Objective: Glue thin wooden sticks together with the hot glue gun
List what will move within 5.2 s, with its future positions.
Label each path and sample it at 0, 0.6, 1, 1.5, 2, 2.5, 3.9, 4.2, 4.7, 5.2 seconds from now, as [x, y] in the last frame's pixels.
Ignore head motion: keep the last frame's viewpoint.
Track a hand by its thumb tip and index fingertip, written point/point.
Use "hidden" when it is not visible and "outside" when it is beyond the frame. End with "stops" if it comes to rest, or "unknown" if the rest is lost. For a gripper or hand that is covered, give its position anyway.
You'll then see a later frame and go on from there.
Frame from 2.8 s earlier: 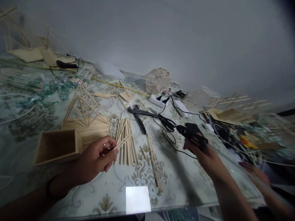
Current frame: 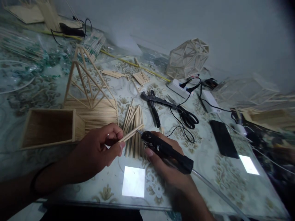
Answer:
black hot glue gun: [167, 152] [166, 151] [168, 149] [171, 148] [171, 147] [171, 147] [181, 139] [178, 138] [169, 141] [171, 142]
glued pair of wooden sticks: [126, 138] [126, 137] [126, 137] [126, 137] [126, 137] [126, 136] [135, 150] [134, 147] [133, 146] [133, 150]
left hand: [125, 145]/[118, 148] [125, 143]/[118, 147] [124, 144]/[118, 147] [124, 144]/[118, 146] [125, 143]/[117, 146] [124, 144]/[117, 146] [131, 157]/[127, 157] [129, 153]/[125, 158] [134, 151]/[132, 156] [131, 151]/[126, 161]
right hand: [144, 147]/[153, 154] [143, 147]/[158, 157] [144, 146]/[158, 157] [145, 144]/[154, 156] [146, 145]/[153, 152] [146, 143]/[155, 153] [149, 150]/[157, 144] [148, 142]/[155, 140] [140, 145]/[147, 144] [141, 149]/[146, 143]

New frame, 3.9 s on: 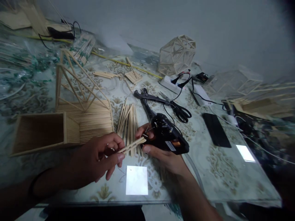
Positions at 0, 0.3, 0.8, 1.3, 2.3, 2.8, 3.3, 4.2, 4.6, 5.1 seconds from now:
black hot glue gun: [169, 133] [167, 132] [159, 137] [161, 137] [164, 145] [162, 129] [157, 131] [160, 139] [160, 135] [162, 139]
glued pair of wooden sticks: [128, 147] [127, 145] [127, 144] [127, 147] [129, 153] [126, 148] [125, 144] [130, 152] [114, 161] [118, 165]
left hand: [124, 154]/[121, 155] [123, 151]/[119, 156] [127, 149]/[125, 154] [124, 149]/[120, 159] [126, 154]/[124, 165] [125, 151]/[121, 159] [125, 147]/[120, 156] [128, 159]/[124, 164] [122, 146]/[123, 150] [109, 135]/[102, 155]
right hand: [140, 146]/[148, 140] [140, 139]/[147, 137] [132, 142]/[139, 141] [133, 146]/[138, 140] [131, 151]/[135, 145] [140, 134]/[140, 138] [135, 143]/[137, 141] [130, 154]/[136, 147] [132, 148]/[141, 142] [138, 152]/[143, 143]

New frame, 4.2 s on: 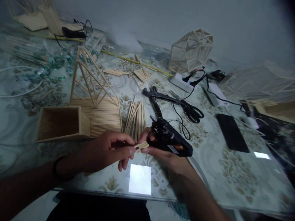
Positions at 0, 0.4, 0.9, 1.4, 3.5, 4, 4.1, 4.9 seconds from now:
black hot glue gun: [171, 136] [171, 132] [172, 137] [181, 161] hidden [228, 167] [217, 171] [192, 175]
glued pair of wooden sticks: [138, 147] [123, 156] [126, 160] [124, 168] [124, 168] [131, 163] [132, 163] [140, 163]
left hand: [137, 154]/[133, 158] [131, 141]/[132, 145] [119, 130]/[112, 147] [126, 139]/[132, 143] [246, 184]/outside [124, 165]/[126, 158] [124, 164]/[125, 163] [125, 167]/[127, 173]
right hand: [140, 149]/[145, 142] [141, 143]/[150, 139] [147, 148]/[151, 140] [163, 163]/[165, 159] unknown

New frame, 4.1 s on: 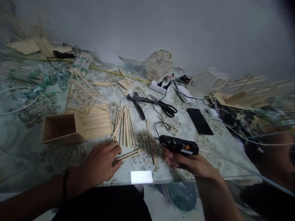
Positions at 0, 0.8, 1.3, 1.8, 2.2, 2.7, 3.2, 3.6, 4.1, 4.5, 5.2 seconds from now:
black hot glue gun: [178, 145] [165, 154] [166, 152] [162, 121] [157, 119] [148, 121] [151, 120] [154, 117] [157, 118] [155, 119] [148, 123]
glued pair of wooden sticks: [124, 157] [130, 155] [130, 153] [127, 128] [126, 129] [128, 130] [128, 131] [127, 133] [127, 130] [124, 128] [126, 131]
left hand: [118, 159]/[118, 158] [118, 160]/[120, 165] [121, 156]/[122, 161] [126, 133]/[125, 132] [124, 133]/[122, 141] [124, 134]/[122, 143] [123, 136]/[120, 145] [123, 137]/[121, 145] [121, 133]/[121, 139] [122, 132]/[121, 137] [123, 134]/[121, 143]
right hand: [167, 153]/[168, 160] [159, 165]/[160, 169] [161, 162]/[159, 165] [149, 130]/[152, 136] [150, 130]/[149, 135] [142, 131]/[146, 137] [144, 128]/[147, 136] [146, 126]/[148, 134] [147, 126]/[148, 132] [146, 127]/[148, 134] [138, 132]/[143, 137]

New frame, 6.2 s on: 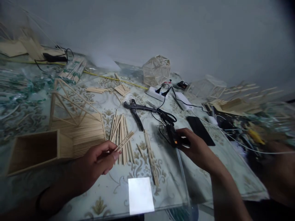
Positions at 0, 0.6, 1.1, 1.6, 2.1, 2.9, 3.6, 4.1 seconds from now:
glued pair of wooden sticks: [119, 146] [117, 152] [121, 150] [120, 146] [117, 147] [114, 143] [116, 144] [114, 147]
glued pair of wooden sticks: [151, 158] [151, 158] [151, 158] [151, 158] [151, 158] [151, 158] [152, 159] [167, 148]
left hand: [119, 152]/[117, 161] [119, 149]/[123, 161] [119, 153]/[117, 171] [116, 150]/[111, 169] [117, 149]/[117, 165] [115, 144]/[119, 152] [115, 145]/[120, 149] [116, 147]/[120, 149]
right hand: [173, 141]/[172, 135] [144, 142]/[139, 142] [126, 142]/[128, 148] [114, 151]/[119, 153] [129, 145]/[130, 151] [170, 144]/[169, 148] [150, 147]/[151, 143] [160, 145]/[161, 148]

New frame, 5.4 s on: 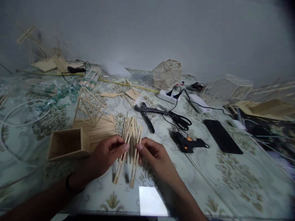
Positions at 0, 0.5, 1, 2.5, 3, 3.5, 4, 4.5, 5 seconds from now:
glued pair of wooden sticks: [123, 157] [110, 156] [109, 157] [115, 155] [116, 154] [115, 156] [111, 160] [109, 173] [116, 179]
glued pair of wooden sticks: [136, 157] [136, 176] [138, 181] [138, 185] [144, 178] [146, 178] [153, 178] hidden hidden
left hand: [130, 146]/[124, 151] [125, 143]/[123, 144] [127, 142]/[122, 148] [134, 152]/[128, 154] [132, 150]/[129, 152] [129, 143]/[129, 148] [125, 140]/[126, 152] [129, 149]/[130, 165] [136, 168]/[134, 190]
right hand: [134, 145]/[137, 152] [126, 162]/[136, 167] [125, 163]/[132, 167] [145, 144]/[146, 159] [133, 148]/[134, 160] [130, 154]/[135, 158] [144, 146]/[144, 146] [160, 141]/[161, 142] [130, 174]/[124, 163]

